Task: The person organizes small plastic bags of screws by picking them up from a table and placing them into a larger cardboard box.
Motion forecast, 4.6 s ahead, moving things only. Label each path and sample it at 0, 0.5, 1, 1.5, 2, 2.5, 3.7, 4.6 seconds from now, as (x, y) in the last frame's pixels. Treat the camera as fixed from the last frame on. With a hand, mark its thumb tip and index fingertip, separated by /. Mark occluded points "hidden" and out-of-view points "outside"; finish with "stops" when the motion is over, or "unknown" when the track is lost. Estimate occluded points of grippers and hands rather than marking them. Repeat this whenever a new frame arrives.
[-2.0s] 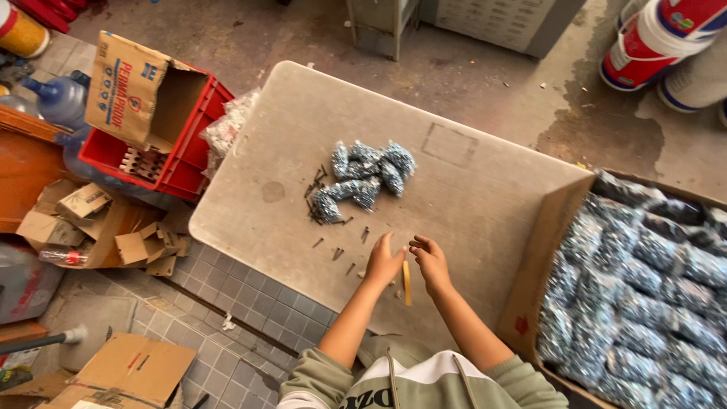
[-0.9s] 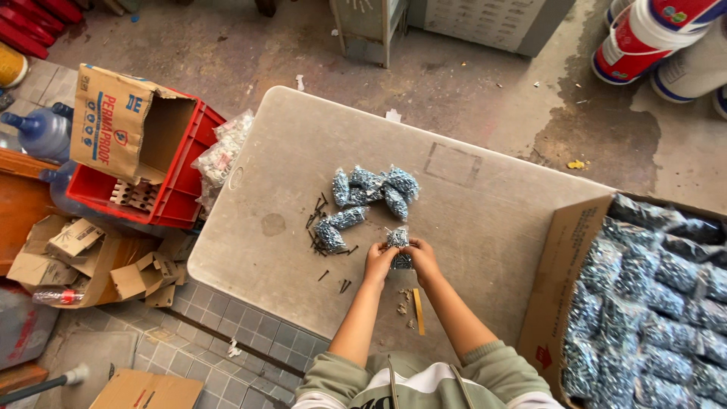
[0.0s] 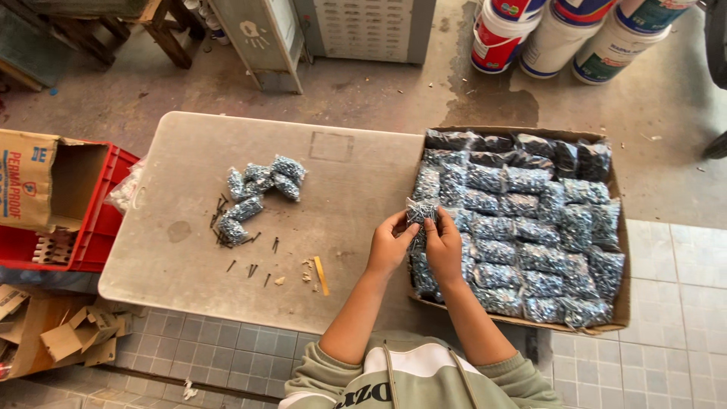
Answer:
small plastic bag of screws: (421, 216) (475, 228) (478, 192) (475, 191) (475, 191) hidden hidden hidden
small plastic bag of screws: (286, 187) (286, 187) (286, 187) (286, 187) (286, 187) (286, 187) (288, 202) (443, 222)
left hand: (424, 227)/(415, 213) (479, 247)/(457, 229) (473, 217)/(472, 190) (471, 216)/(475, 189) (472, 216)/(477, 190) (365, 205)/(358, 191) (278, 183)/(280, 190) (442, 241)/(429, 206)
right hand: (433, 224)/(437, 211) (483, 238)/(492, 223) (476, 210)/(483, 187) (472, 220)/(477, 193) (473, 221)/(478, 193) (387, 189)/(382, 179) (280, 187)/(282, 178) (448, 218)/(460, 215)

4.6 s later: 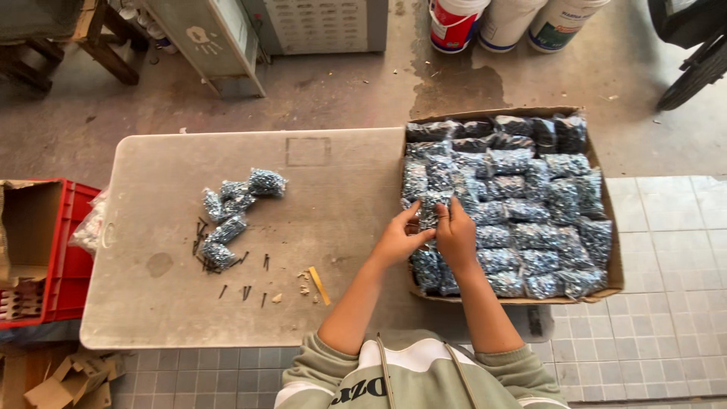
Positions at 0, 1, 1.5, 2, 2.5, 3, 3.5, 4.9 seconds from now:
small plastic bag of screws: (433, 211) (464, 226) (462, 225) hidden hidden hidden hidden hidden
small plastic bag of screws: (227, 229) (227, 229) (227, 229) (227, 229) (227, 229) (227, 229) (227, 229) (312, 240)
left hand: (436, 232)/(417, 197) (463, 267)/(458, 231) (461, 276)/(460, 235) (473, 267)/(462, 224) (467, 259)/(461, 224) (426, 248)/(418, 220) (241, 245)/(223, 231) (298, 248)/(295, 239)
right hand: (439, 208)/(449, 202) (470, 223)/(471, 200) (465, 239)/(461, 216) (471, 243)/(469, 217) (466, 255)/(464, 229) (423, 245)/(419, 228) (239, 249)/(234, 230) (311, 246)/(322, 233)

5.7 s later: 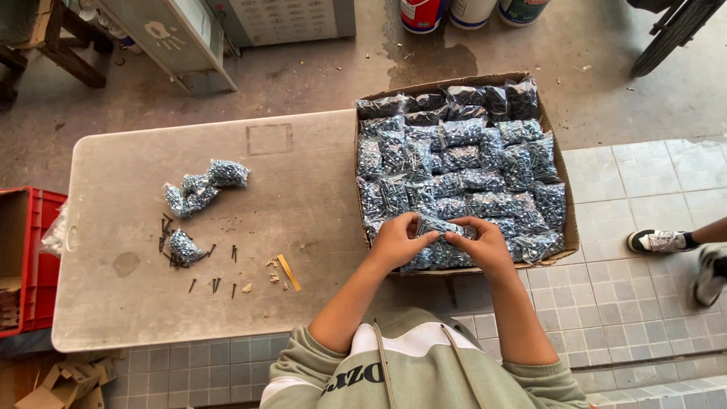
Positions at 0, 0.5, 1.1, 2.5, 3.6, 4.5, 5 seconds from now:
small plastic bag of screws: (440, 228) (433, 242) (430, 243) hidden hidden hidden hidden
small plastic bag of screws: (228, 173) (228, 173) (228, 173) (228, 173) (227, 179) (333, 189) (446, 164)
left hand: (437, 240)/(422, 230) (421, 257)/(429, 229) (430, 280)/(430, 237) (324, 244)/(304, 218) (214, 165)/(210, 171) (335, 197)/(325, 180) (449, 187)/(432, 165)
right hand: (449, 244)/(454, 230) (433, 253)/(444, 257) (431, 273)/(432, 242) (312, 237)/(307, 223) (201, 185)/(214, 173) (336, 192)/(335, 182) (448, 175)/(459, 154)

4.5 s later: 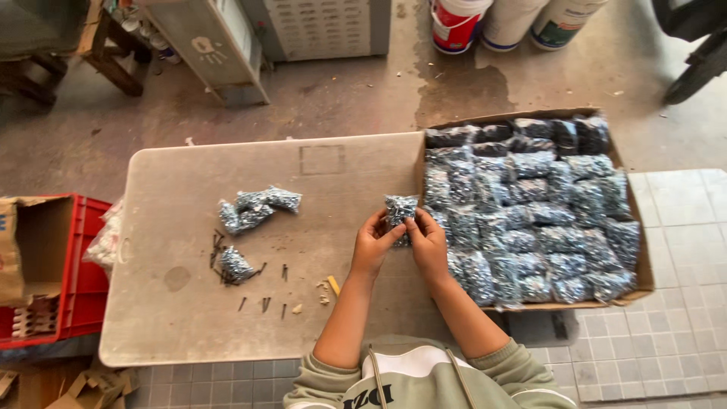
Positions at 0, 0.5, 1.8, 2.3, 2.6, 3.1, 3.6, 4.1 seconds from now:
small plastic bag of screws: (400, 216) (518, 196) (514, 189) hidden hidden hidden hidden hidden
small plastic bag of screws: (283, 200) (283, 200) (283, 200) (283, 200) (283, 200) (271, 199) (295, 221) (331, 213)
left hand: (411, 227)/(398, 209) (527, 222)/(505, 197) (518, 206)/(509, 177) (427, 219)/(416, 195) (315, 225)/(304, 220) (262, 189)/(259, 196) (280, 204)/(280, 207) (340, 225)/(327, 203)
right hand: (408, 221)/(406, 210) (523, 209)/(533, 187) (515, 207)/(511, 178) (445, 204)/(449, 181) (306, 232)/(305, 213) (257, 196)/(258, 179) (276, 220)/(286, 207) (326, 210)/(334, 194)

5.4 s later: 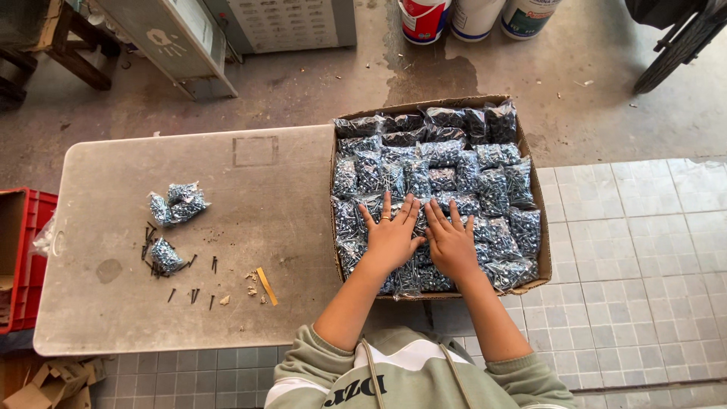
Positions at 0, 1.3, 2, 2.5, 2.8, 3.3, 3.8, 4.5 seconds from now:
small plastic bag of screws: (165, 256) (165, 256) (166, 251) (210, 239) (257, 224) (386, 218) (432, 252) (434, 256)
left hand: (424, 246)/(417, 207) (215, 260)/(206, 250) (143, 259)/(138, 249) (188, 240)/(181, 237) (240, 224)/(237, 219) (385, 244)/(370, 222) (434, 279)/(421, 259) (437, 293)/(434, 253)
right hand: (427, 233)/(423, 207) (211, 263)/(208, 247) (137, 263)/(154, 247) (185, 251)/(195, 235) (243, 219)/(243, 218) (387, 221)/(390, 217) (438, 259)/(446, 243) (442, 278)/(437, 253)

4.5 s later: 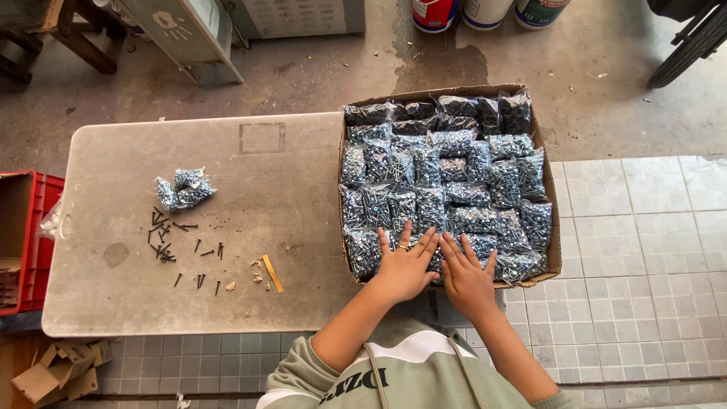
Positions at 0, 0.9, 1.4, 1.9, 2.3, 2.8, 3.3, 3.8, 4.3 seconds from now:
small plastic bag of screws: (190, 178) (190, 178) (190, 178) (187, 180) (197, 183) (240, 203) (370, 186) (455, 158) (453, 155)
left hand: (438, 281)/(436, 242) (424, 276)/(430, 248) (244, 231)/(233, 213) (152, 162)/(163, 168) (172, 163)/(173, 165) (221, 191)/(219, 186) (369, 202)/(358, 172) (465, 175)/(446, 146) (456, 186)/(451, 152)
right hand: (444, 267)/(439, 242) (431, 263)/(432, 243) (231, 223)/(234, 208) (153, 164)/(158, 154) (166, 184)/(178, 170) (218, 198)/(232, 187) (373, 197)/(380, 183) (459, 162)/(469, 141) (451, 182)/(454, 157)

